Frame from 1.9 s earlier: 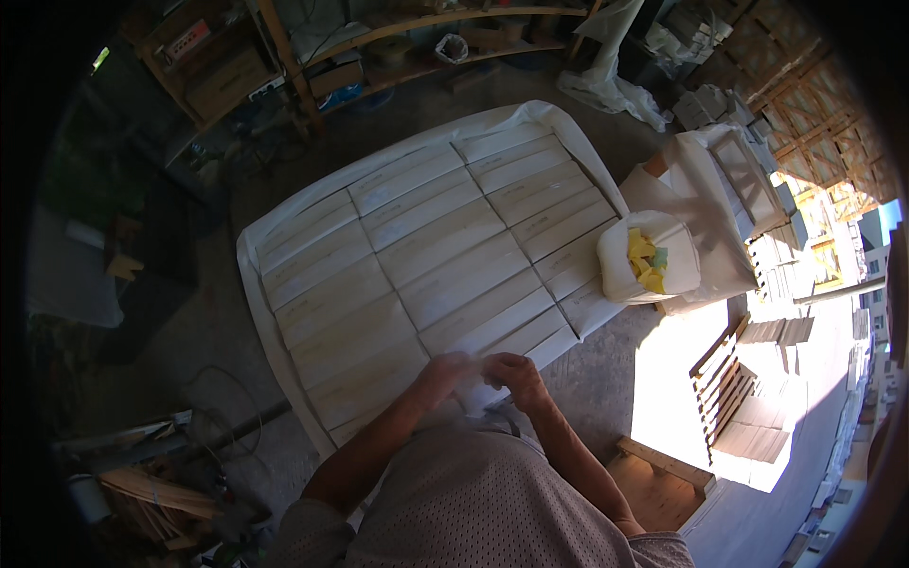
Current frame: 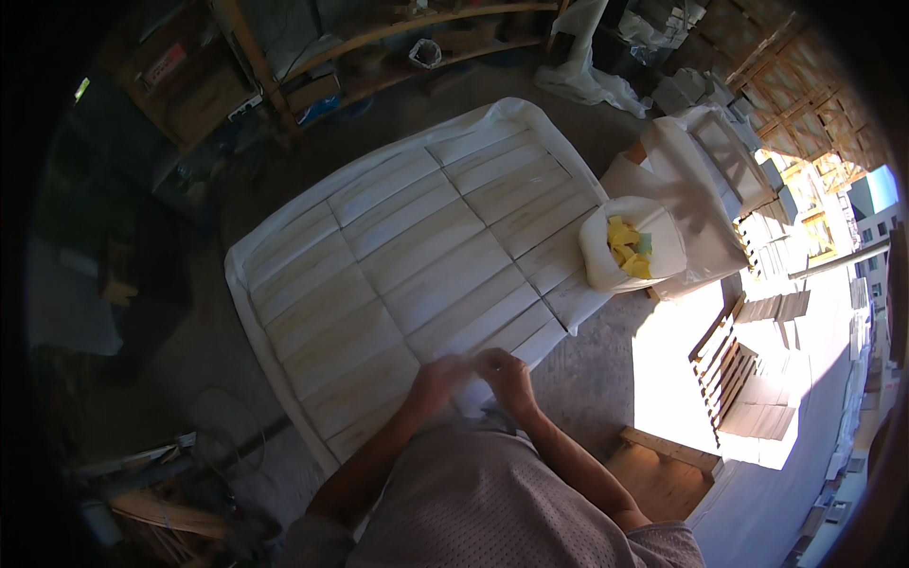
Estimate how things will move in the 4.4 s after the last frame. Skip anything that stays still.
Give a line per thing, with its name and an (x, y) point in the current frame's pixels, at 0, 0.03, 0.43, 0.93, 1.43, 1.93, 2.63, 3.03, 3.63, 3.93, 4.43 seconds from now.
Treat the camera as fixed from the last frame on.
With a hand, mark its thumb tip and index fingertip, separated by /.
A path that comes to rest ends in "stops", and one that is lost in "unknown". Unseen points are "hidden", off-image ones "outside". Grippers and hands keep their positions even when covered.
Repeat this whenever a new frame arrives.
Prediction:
small stack of white labels: (473, 383) (474, 383) (486, 375) (563, 349) hidden hidden hidden hidden hidden hidden hidden
left hand: (465, 366)/(464, 365) (466, 367)/(464, 365) (476, 361)/(484, 364) (555, 335)/(556, 342) (613, 241)/(603, 237) (582, 308)/(563, 312) (437, 320)/(435, 324) (393, 292)/(389, 297) (395, 286)/(381, 291) (396, 285)/(375, 293) (390, 290)/(376, 296)
right hand: (478, 362)/(479, 357) (479, 363)/(479, 359) (499, 363)/(495, 362) (572, 340)/(565, 342) (637, 314)/(628, 318) (595, 321)/(592, 322) (470, 301)/(468, 300) (430, 282)/(424, 281) (415, 281)/(414, 279) stops

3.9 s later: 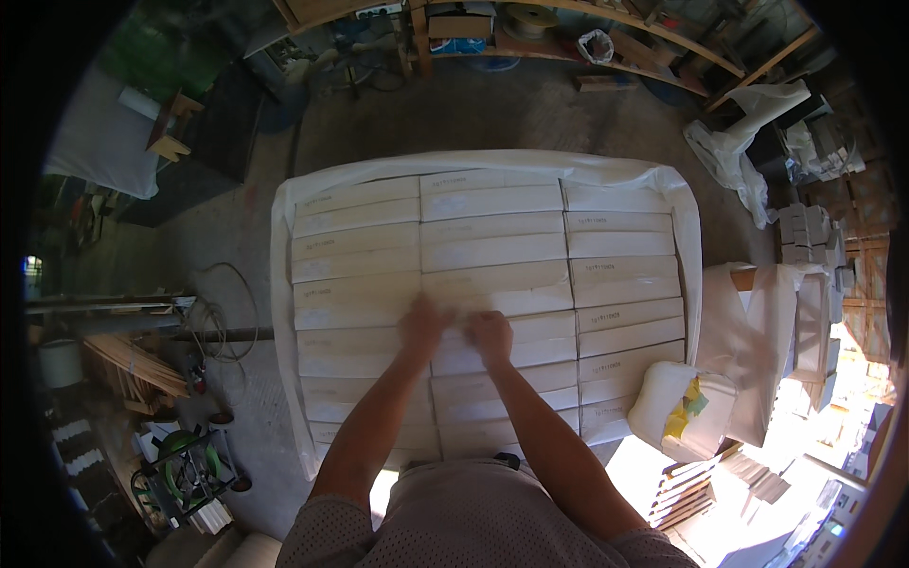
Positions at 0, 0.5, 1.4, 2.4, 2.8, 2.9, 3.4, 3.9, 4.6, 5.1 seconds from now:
white plastic tub of yellow paper scraps: (683, 410) (683, 410) (683, 410) (451, 303) (384, 313) stops
small stack of white labels: hidden hidden hidden hidden (454, 442) (466, 440) (529, 453) (558, 447) (553, 461) (550, 457)
left hand: (451, 309)/(425, 304) (442, 309)/(425, 305) (462, 375)/(465, 388) (478, 417)/(475, 431) (470, 415)/(474, 433) (475, 412)/(485, 432) (534, 430)/(547, 449) (562, 454)/(557, 449) (558, 463)/(552, 445) (554, 456)/(547, 451)
right hand: (473, 316)/(476, 318) (471, 316)/(474, 316) (618, 417)/(626, 407) (449, 384)/(450, 383) (457, 421)/(463, 405) (484, 434)/(490, 419) (542, 443)/(535, 435) (580, 440)/(570, 436) (576, 461)/(562, 458) (566, 459)/(557, 456)

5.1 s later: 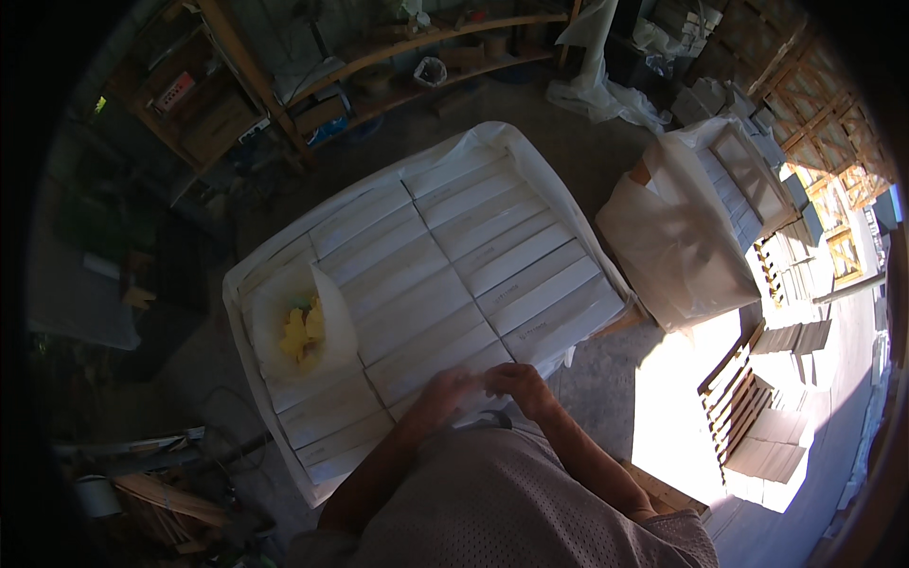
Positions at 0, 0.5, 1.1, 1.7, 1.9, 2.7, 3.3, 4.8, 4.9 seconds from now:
left hand: (477, 380)/(478, 383) (477, 378)/(474, 384) (479, 377)/(478, 376) (472, 373)/(472, 375) (478, 375)/(476, 373) (471, 371)/(472, 371) (472, 372)/(476, 363) (335, 318)/(327, 317) (401, 334)/(395, 327)
right hand: (493, 379)/(487, 382) (491, 376)/(486, 381) (487, 369)/(485, 373) (485, 369)/(481, 373) (484, 371)/(483, 374) (483, 366)/(486, 360) (479, 368)/(479, 368) (557, 355)/(558, 358) (554, 354)/(556, 357)

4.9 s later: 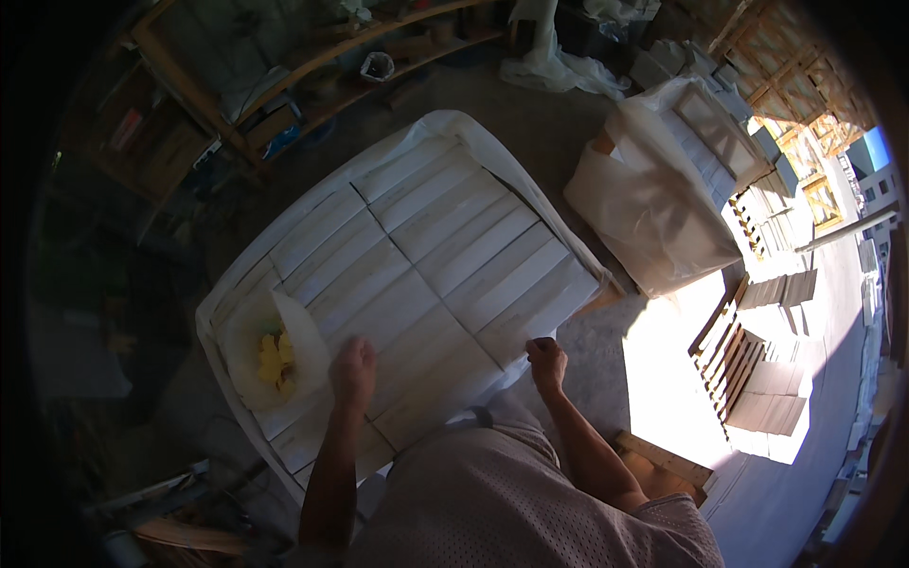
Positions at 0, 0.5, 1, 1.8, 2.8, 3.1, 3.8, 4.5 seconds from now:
left hand: (371, 348)/(364, 342) (503, 375)/(508, 356) (496, 374)/(503, 352) (480, 360)/(483, 357) (465, 352)/(485, 366) (474, 363)/(481, 369) (471, 360)/(472, 365) (479, 357)/(472, 363)
right hand: (532, 344)/(534, 345) (529, 342)/(534, 344) (531, 340)/(537, 343) (531, 324)/(528, 319) (493, 357)/(487, 356) stops

